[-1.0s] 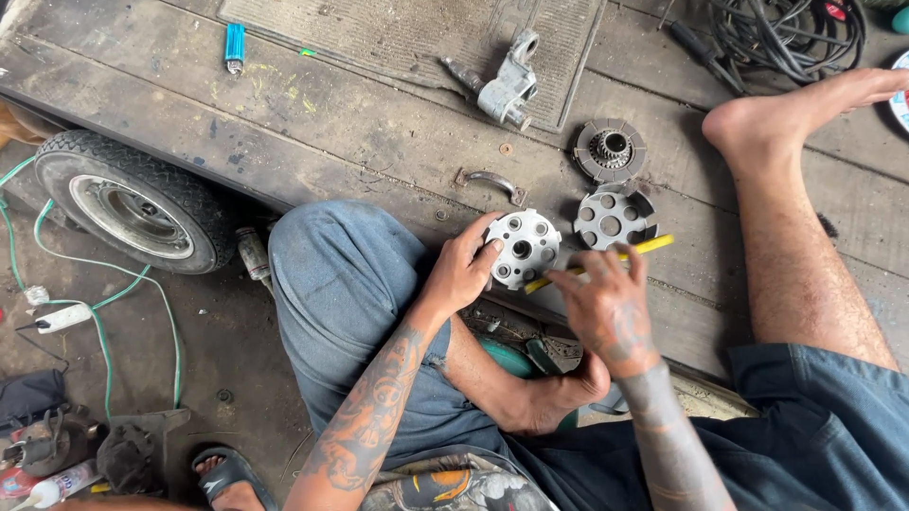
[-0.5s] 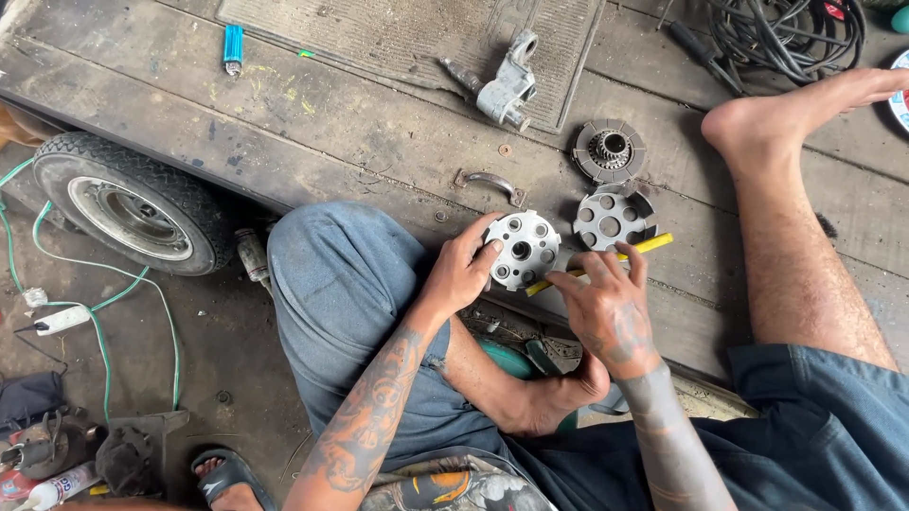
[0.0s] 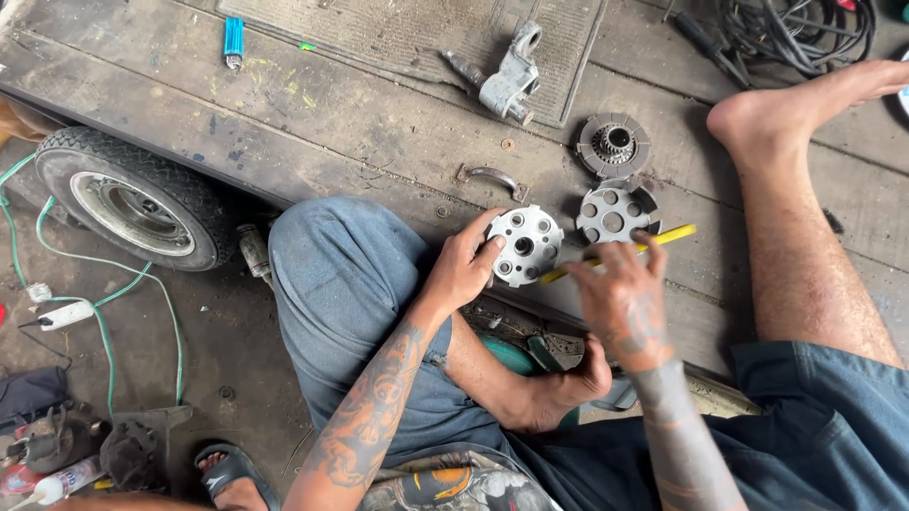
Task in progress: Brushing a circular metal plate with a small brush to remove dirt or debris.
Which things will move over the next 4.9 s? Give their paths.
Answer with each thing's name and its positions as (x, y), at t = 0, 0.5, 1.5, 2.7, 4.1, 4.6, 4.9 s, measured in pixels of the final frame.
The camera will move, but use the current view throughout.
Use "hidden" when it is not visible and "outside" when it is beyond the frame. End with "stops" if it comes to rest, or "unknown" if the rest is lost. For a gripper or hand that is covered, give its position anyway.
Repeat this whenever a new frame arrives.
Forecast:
thin yellow-handled brush: (618, 254) (625, 249) (602, 261) (614, 254) (620, 250) (595, 265) (604, 262)

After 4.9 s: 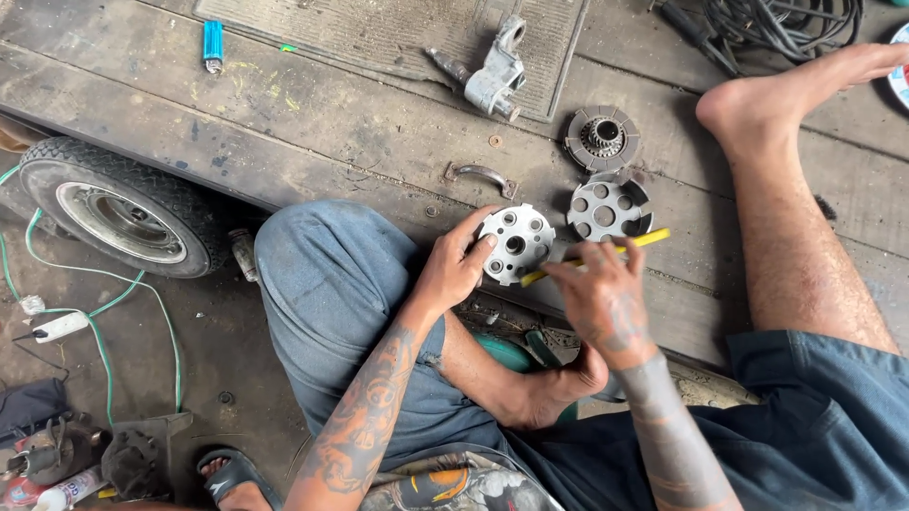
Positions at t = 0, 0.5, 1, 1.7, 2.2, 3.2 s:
thin yellow-handled brush: (595, 257) (591, 259) (615, 246) (586, 264) (622, 245) (595, 258)

